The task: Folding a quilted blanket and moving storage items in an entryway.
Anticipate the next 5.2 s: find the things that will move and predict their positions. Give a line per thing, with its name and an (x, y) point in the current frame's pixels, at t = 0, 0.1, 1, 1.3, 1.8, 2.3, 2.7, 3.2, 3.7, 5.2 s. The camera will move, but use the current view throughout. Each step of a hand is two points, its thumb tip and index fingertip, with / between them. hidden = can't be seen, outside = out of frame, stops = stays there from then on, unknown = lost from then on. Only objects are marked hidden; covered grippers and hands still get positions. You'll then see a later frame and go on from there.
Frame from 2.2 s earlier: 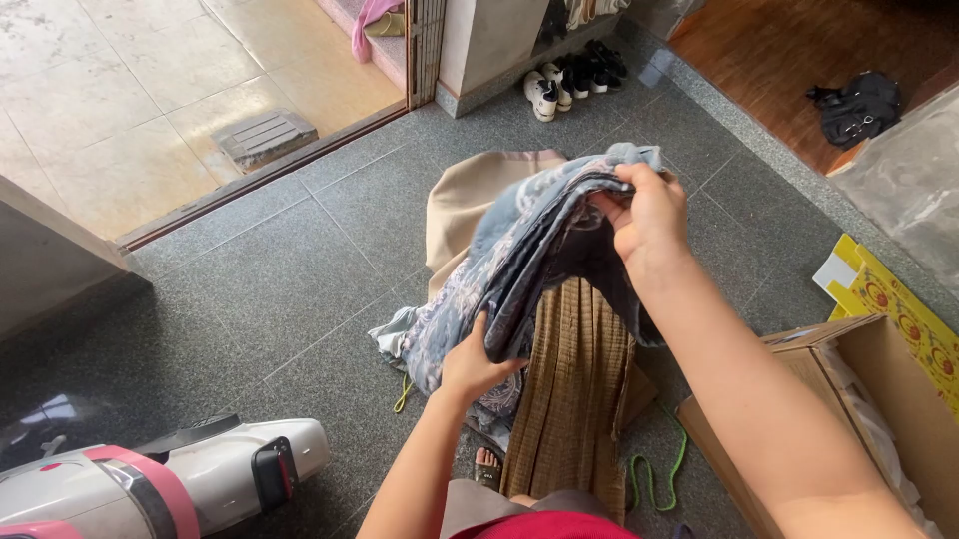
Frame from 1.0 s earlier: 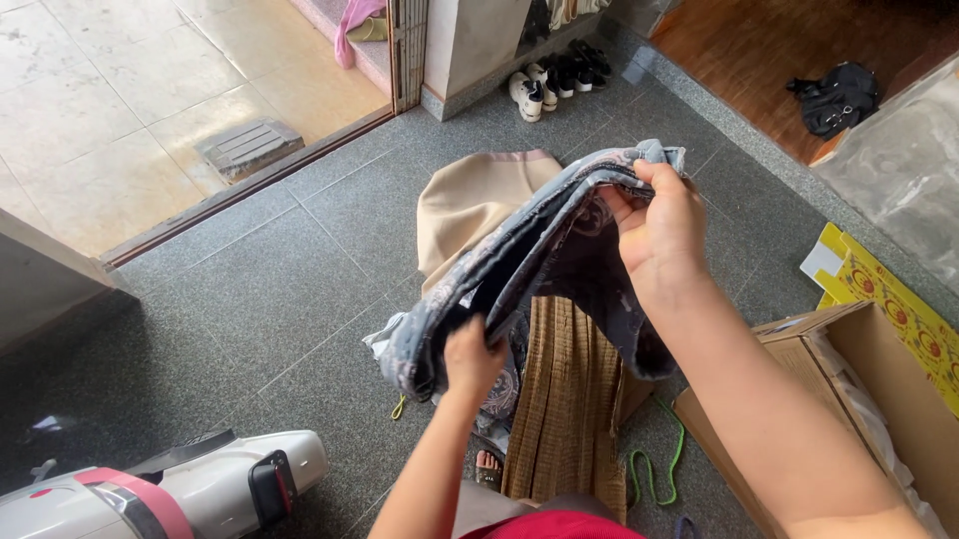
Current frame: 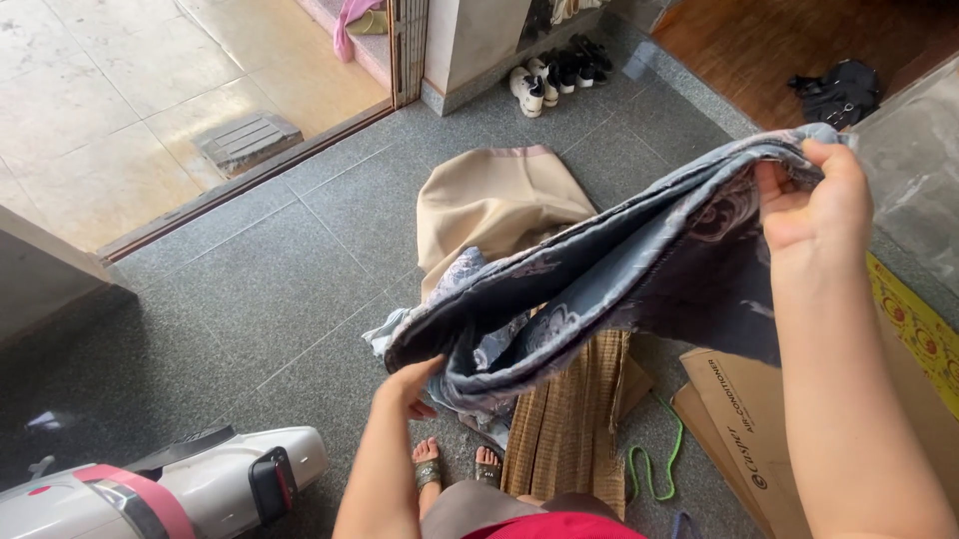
blue-grey floral quilted blanket: (622, 277) (618, 264) (588, 297) (560, 298) (585, 303) (572, 320) (549, 324) (538, 346) (533, 328) (504, 265)
left hand: (443, 361)/(416, 359) (456, 345)/(444, 359) (389, 343)/(400, 339) (343, 346)/(345, 346) (353, 400)/(353, 398) (302, 345)/(309, 356) (277, 309)/(286, 301) (281, 303)/(272, 299) (264, 289)/(277, 283) (181, 226)/(205, 217)
right hand: (812, 141)/(812, 134) (794, 139)/(796, 128) (810, 187)/(811, 185) (777, 203)/(787, 199) (801, 210)/(802, 208) (849, 246)/(849, 245) (802, 320)/(800, 315) (803, 311)/(797, 310) (781, 313)/(787, 311) (752, 264)/(767, 262)

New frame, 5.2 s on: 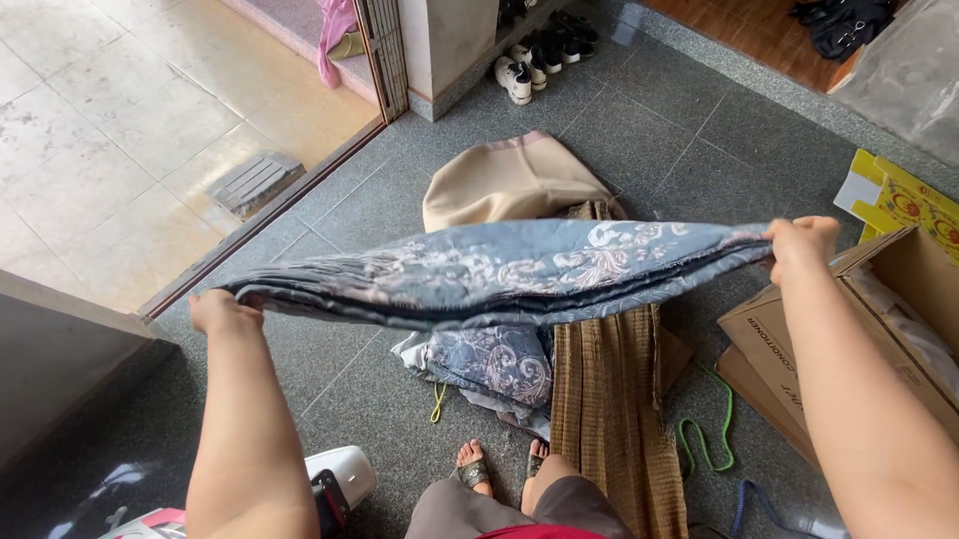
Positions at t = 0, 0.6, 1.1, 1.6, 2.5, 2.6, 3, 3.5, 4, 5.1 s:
blue-grey floral quilted blanket: (509, 277) (466, 319) (304, 368) outside outside outside outside outside outside hidden
left hand: (196, 294)/(217, 281) (189, 306)/(146, 288) outside unknown
right hand: (772, 230)/(788, 225) (712, 218)/(708, 190) (502, 104)/(489, 100) outside unknown

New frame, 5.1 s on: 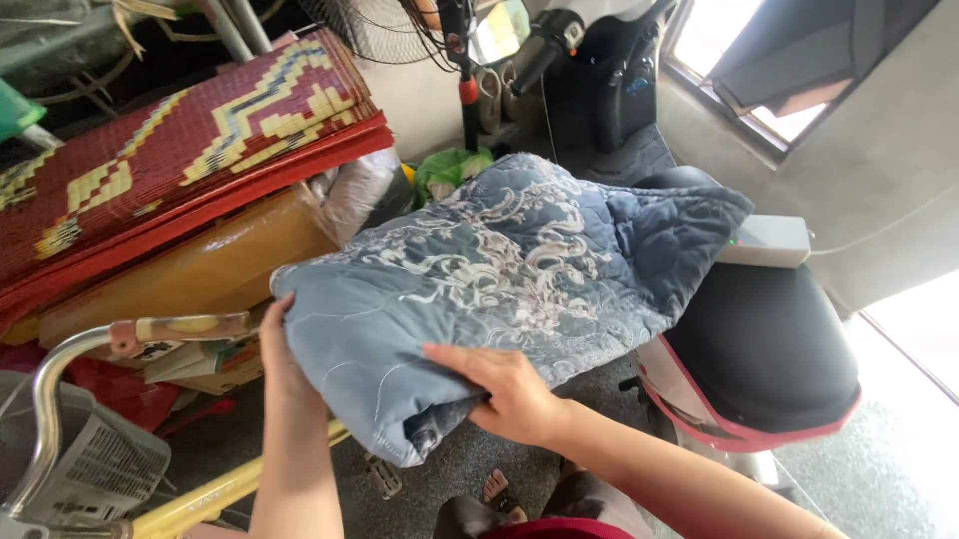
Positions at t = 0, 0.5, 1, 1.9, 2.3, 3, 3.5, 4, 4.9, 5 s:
blue-grey floral quilted blanket: (494, 284) (550, 197) (580, 252) (649, 186) (747, 131) (730, 225) (617, 69) (471, 262) (488, 243) (488, 243)
left hand: (290, 293)/(312, 293) (495, 73)/(428, 57) (514, 146)/(501, 128) (531, 72)/(517, 79) outside (588, 3)/outside outside (318, 231)/(311, 230) (684, 435)/(703, 395) (703, 475)/(723, 439)
right hand: (474, 399)/(433, 341) (667, 245)/(648, 232) (712, 254)/(726, 245) (827, 179)/(818, 176) outside outside (811, 190)/(876, 151) (536, 418)/(525, 409) (689, 514)/(703, 495) outside/(740, 533)

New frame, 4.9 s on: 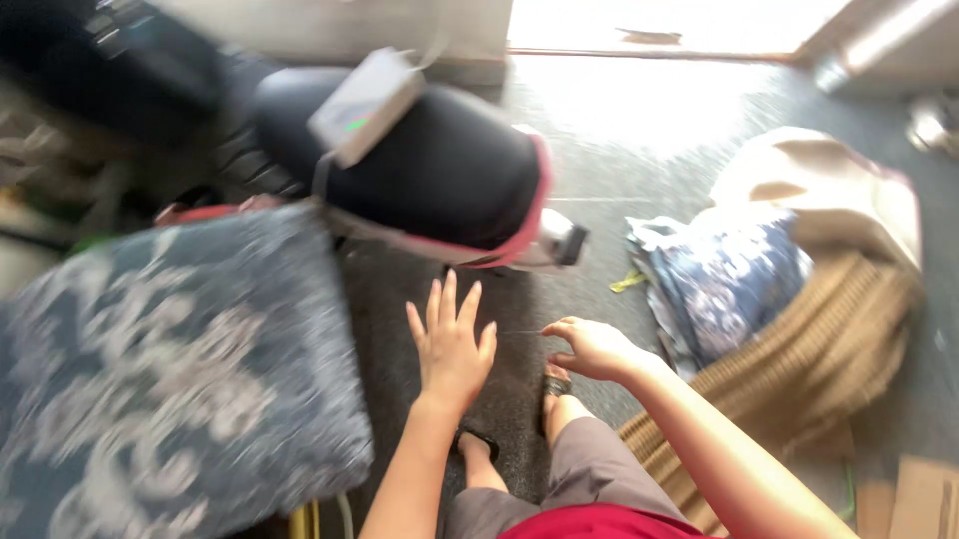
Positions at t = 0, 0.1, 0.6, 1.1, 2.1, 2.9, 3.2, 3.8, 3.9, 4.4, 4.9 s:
tan woven straw mat: (779, 367) (779, 367) (779, 367) (779, 367) (778, 384) (802, 357) (869, 366) outside outside outside outside
left hand: (493, 328)/(474, 284) (530, 332)/(516, 291) (758, 312)/(758, 287) (895, 330)/(891, 323) (767, 340)/(751, 328) (816, 359)/(812, 355) (851, 325)/(835, 325) outside outside outside outside
right hand: (550, 362)/(545, 333) (586, 353)/(583, 325) (808, 347)/(805, 329) (917, 430)/(913, 432) (825, 418)/(842, 435) (792, 361)/(801, 367) (877, 378)/(877, 396) outside outside outside outside

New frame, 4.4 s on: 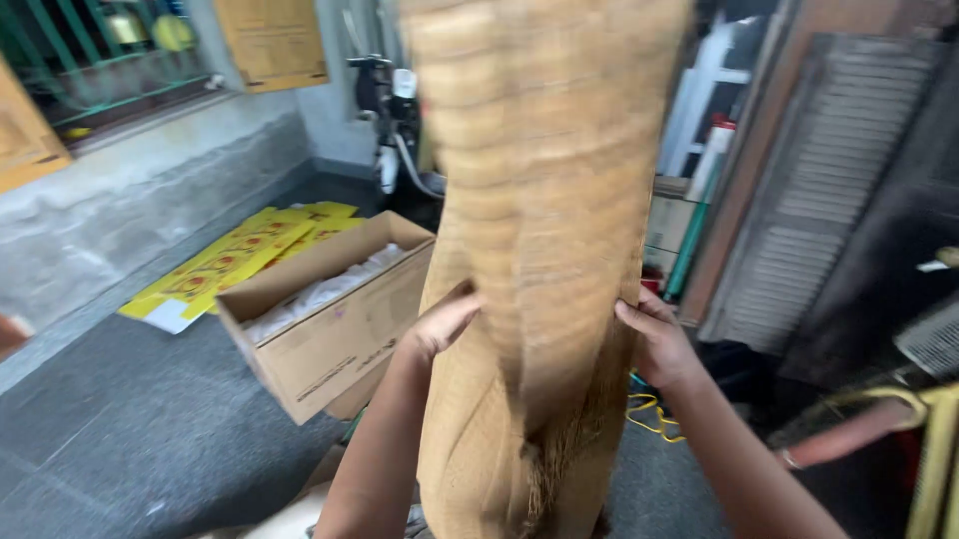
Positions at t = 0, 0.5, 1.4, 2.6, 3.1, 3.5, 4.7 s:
tan woven straw mat: (539, 314) (576, 300) (542, 243) (462, 283) (482, 263) (507, 274) (617, 240)
left hand: (494, 292)/(497, 267) (453, 262)/(446, 270) (590, 264)/(491, 201) (360, 285)/(347, 258) (450, 220)/(415, 192) (526, 275)/(478, 247) (583, 223)/(569, 186)
right hand: (618, 310)/(603, 282) (698, 320)/(697, 305) (568, 296)/(578, 278) (549, 265)/(546, 257) (488, 318)/(501, 286) (475, 337)/(516, 287) (647, 230)/(695, 146)

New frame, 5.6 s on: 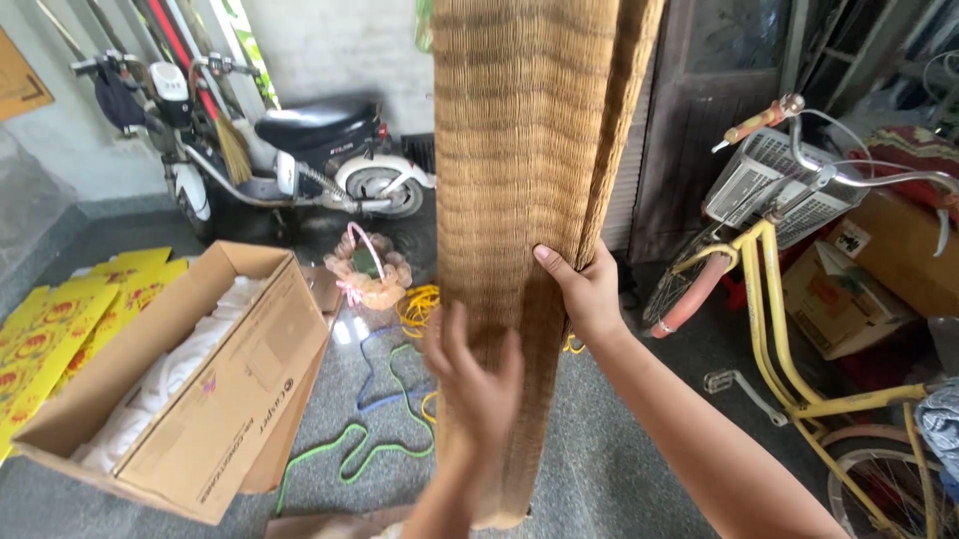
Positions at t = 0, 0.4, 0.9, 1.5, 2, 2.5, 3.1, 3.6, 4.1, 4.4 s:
tan woven straw mat: (512, 247) (578, 200) (664, 206) (627, 235) (647, 201) (712, 169) (724, 114) (818, 80) outside outside
left hand: (512, 335)/(451, 306) (612, 332)/(589, 297) (694, 313)/(709, 296) (686, 280)/(680, 280) (707, 214)/(702, 195) (754, 108)/(749, 90) (653, 46)/(646, 40) (727, 32)/(718, 26) outside outside
right hand: (541, 250)/(551, 229) (615, 204)/(617, 185) (717, 151)/(731, 140) (770, 222)/(766, 203) (678, 394)/(715, 364) (774, 349)/(810, 362) (839, 204)/(881, 192) outside outside outside

